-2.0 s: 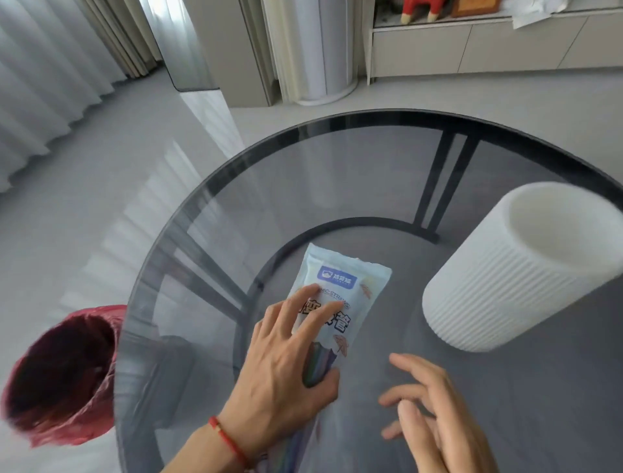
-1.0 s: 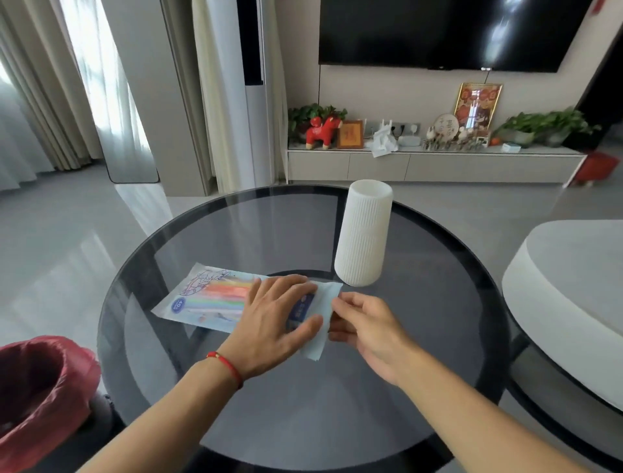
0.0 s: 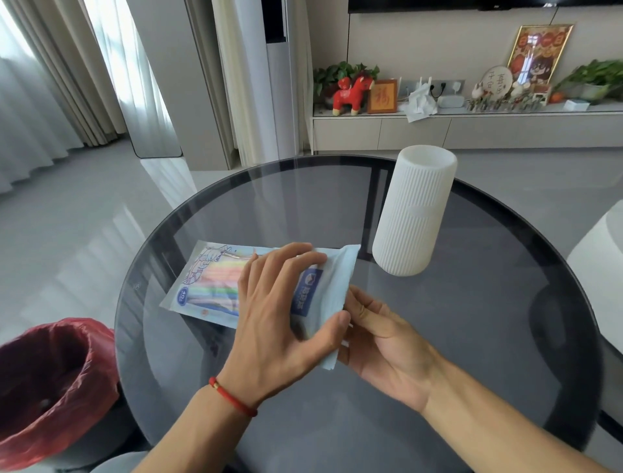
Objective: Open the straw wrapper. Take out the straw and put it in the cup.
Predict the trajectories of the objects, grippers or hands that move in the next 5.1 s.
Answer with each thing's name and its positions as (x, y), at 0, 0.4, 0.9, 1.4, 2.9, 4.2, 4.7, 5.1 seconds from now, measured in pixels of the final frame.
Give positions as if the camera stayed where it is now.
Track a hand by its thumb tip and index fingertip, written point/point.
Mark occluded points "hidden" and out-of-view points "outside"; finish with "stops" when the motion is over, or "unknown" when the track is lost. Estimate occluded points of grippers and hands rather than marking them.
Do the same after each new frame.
light blue plastic straw packet: (258, 291) (254, 297) (252, 300) (261, 302) (224, 302) (224, 309) stops
bunch of red, green, orange and purple straws: hidden hidden hidden hidden (356, 272) (550, 174) (538, 77) (447, 149)
left hand: (347, 309)/(325, 264) (334, 324)/(326, 331) (314, 301)/(303, 311) (327, 360)/(328, 272) (293, 308)/(293, 278) (303, 317)/(303, 295) (304, 315)/(303, 290) (299, 321)/(301, 293)
right hand: (337, 293)/(311, 287) (337, 304)/(339, 322) (341, 322)/(354, 327) (359, 285)/(355, 282) (409, 247)/(392, 254) (470, 165)/(452, 196) (453, 111)/(446, 132) (543, 60)/(532, 77)

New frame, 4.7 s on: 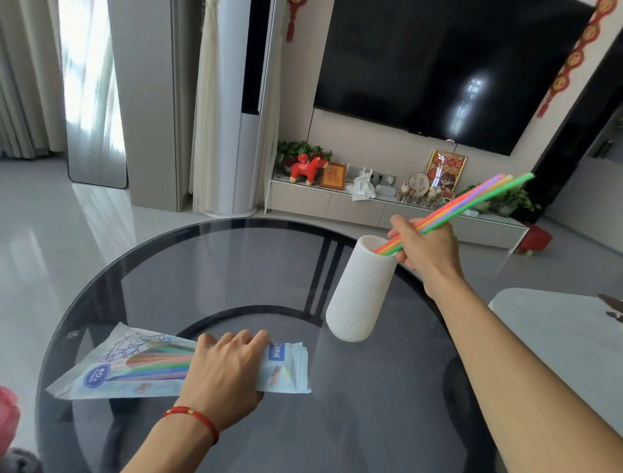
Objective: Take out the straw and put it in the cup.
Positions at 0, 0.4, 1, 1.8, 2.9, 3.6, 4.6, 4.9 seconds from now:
light blue plastic straw packet: (182, 365) (181, 365) (201, 359) (195, 369) (153, 383) (145, 384) (164, 382) (165, 382)
bunch of red, green, orange and purple straws: (450, 213) (393, 249) stops
bunch of yellow, pink and lilac straws: hidden hidden hidden (312, 369) (310, 359) (405, 339) (408, 319) (400, 323)
left hand: (262, 376)/(263, 351) (257, 382)/(262, 354) (260, 381)/(271, 336) (247, 386)/(263, 352) (285, 366)/(271, 368) (285, 386)/(272, 375) (306, 394)/(296, 381) (305, 396)/(297, 381)
right hand: (397, 219)/(392, 232) (453, 207)/(447, 211) (309, 363)/(297, 349) (315, 352)/(313, 351) (332, 343)/(329, 348) (383, 322)/(373, 335) (367, 341)/(369, 359) (370, 334)/(374, 353)

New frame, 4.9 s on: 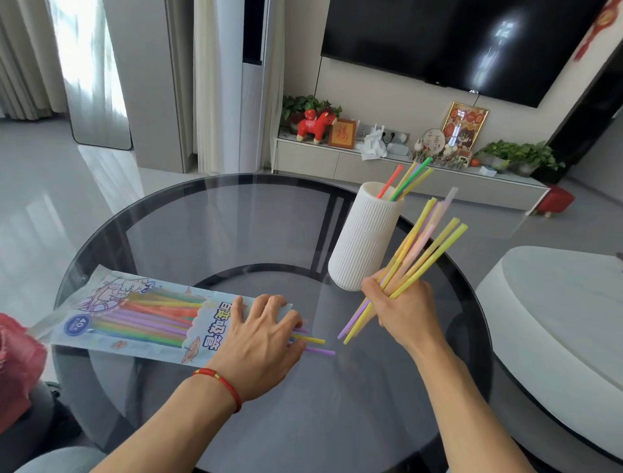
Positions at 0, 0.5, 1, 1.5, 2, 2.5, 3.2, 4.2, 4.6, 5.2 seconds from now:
light blue plastic straw packet: (169, 320) (170, 320) (168, 321) (167, 320) (165, 320) (164, 317) (162, 320) (154, 330) (145, 331) (147, 332)
bunch of yellow, pink and lilac straws: (401, 269) (393, 268) (394, 273) (534, 166) (421, 150) (397, 186) stops
bunch of blue, purple and teal straws: hidden hidden hidden hidden hidden hidden hidden (296, 314) (297, 308) (323, 304)
left hand: (305, 336)/(297, 323) (305, 338)/(298, 324) (304, 338)/(298, 325) (303, 334)/(297, 322) (305, 334)/(299, 323) (303, 327)/(299, 313) (280, 356)/(272, 290) (291, 332)/(283, 300) (280, 314)/(270, 311) (286, 319)/(276, 313)
right hand: (370, 281)/(374, 299) (362, 279)/(382, 309) (356, 287)/(365, 306) (457, 155)/(449, 170) (387, 160)/(397, 179) (414, 150)/(403, 142) (349, 297)/(344, 318) (333, 307)/(326, 309) (342, 287)/(309, 295) (310, 302)/(307, 300)

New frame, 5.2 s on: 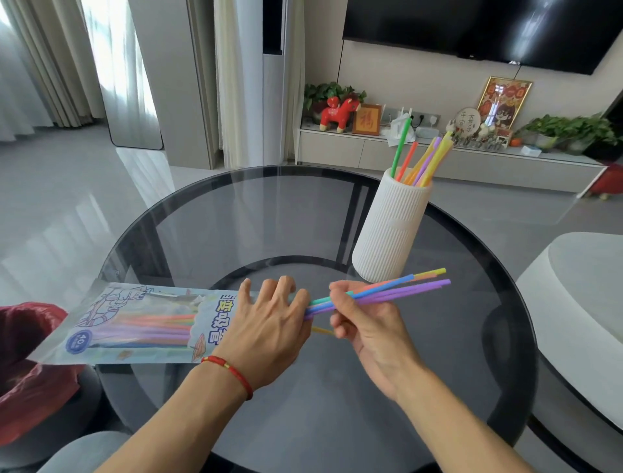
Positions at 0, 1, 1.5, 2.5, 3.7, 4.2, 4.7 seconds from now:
bunch of blue, purple and teal straws: (346, 297) (440, 202) (399, 231) (510, 108) (419, 167) stops
left hand: (308, 312)/(298, 306) (306, 330)/(297, 312) (305, 330)/(299, 310) (322, 334)/(319, 318) (318, 330)/(317, 311) (315, 372)/(310, 289) (307, 359)/(306, 285)
right hand: (332, 295)/(329, 293) (413, 218)/(421, 225) (370, 255)/(378, 271) (440, 138)/(437, 145) (403, 138)/(419, 85) (432, 188)/(426, 204) (355, 297)/(349, 318)

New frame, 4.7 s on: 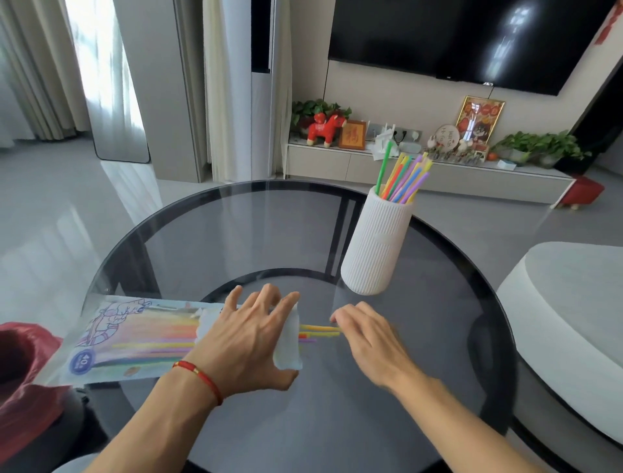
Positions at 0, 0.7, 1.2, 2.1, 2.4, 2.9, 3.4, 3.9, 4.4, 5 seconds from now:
light blue plastic straw packet: (173, 338) (183, 287) (184, 326) (176, 335) (166, 336) (175, 337) (163, 339) stops
bunch of orange, yellow and purple straws: (313, 333) (309, 341) (307, 324) (313, 319) (336, 311) (366, 313) (450, 238) (394, 243) (414, 258) (432, 249)
left hand: (300, 372)/(297, 299) (258, 354)/(297, 292) (318, 362)/(303, 295) (305, 325)/(289, 321) (299, 324)/(283, 322) (309, 331)/(294, 329) (310, 353)/(299, 337) (308, 351)/(300, 333) (313, 349)/(305, 332) (314, 350)/(306, 333)
right hand: (345, 309)/(339, 330) (313, 331)/(306, 339) (334, 320)/(331, 313) (321, 312)/(315, 309) (355, 297)/(350, 298) (323, 303)/(314, 313) (398, 248)/(398, 265) (363, 271)/(383, 293) (375, 283)/(371, 299) (390, 264)/(382, 278)

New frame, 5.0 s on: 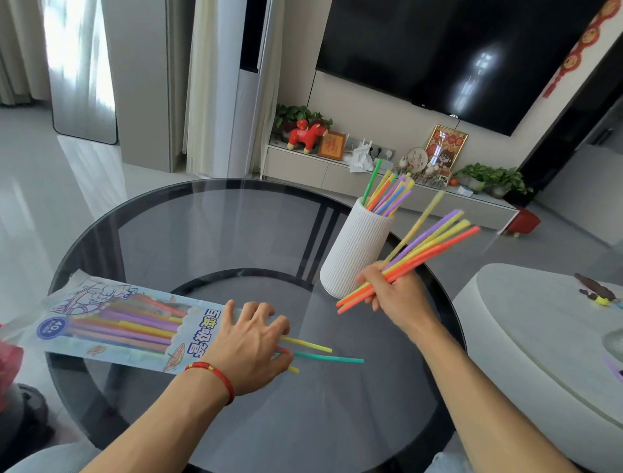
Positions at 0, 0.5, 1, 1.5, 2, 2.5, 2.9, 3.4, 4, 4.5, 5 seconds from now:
light blue plastic straw packet: (144, 330) (145, 327) (145, 328) (148, 325) (155, 328) (172, 308) (170, 287) (163, 305) (158, 321) (160, 328) (152, 327)
bunch of orange, yellow and purple straws: (407, 260) (482, 165) (383, 200) stops
bunch of yellow, teal and pink straws: (307, 351) (307, 351) (307, 351) (307, 351) (307, 351) (304, 350) (308, 345) (298, 336) (308, 314) (354, 319) (430, 264)
left hand: (293, 348)/(285, 331) (293, 348)/(287, 331) (305, 364)/(287, 332) (285, 393)/(279, 303) (279, 368)/(280, 303) (280, 379)/(281, 305) (259, 372)/(284, 300) (256, 373)/(275, 297) (299, 345)/(284, 311) (293, 336)/(279, 330) (284, 340)/(282, 331)
right hand: (369, 271)/(362, 283) (427, 175)/(413, 183) (405, 145)/(406, 160) (405, 177)/(401, 159) (342, 335)/(338, 326) (296, 322)/(290, 333) (300, 324)/(292, 332) (300, 333)/(299, 330) (358, 306)/(359, 302) (315, 312)/(304, 311) (391, 266)/(382, 288)

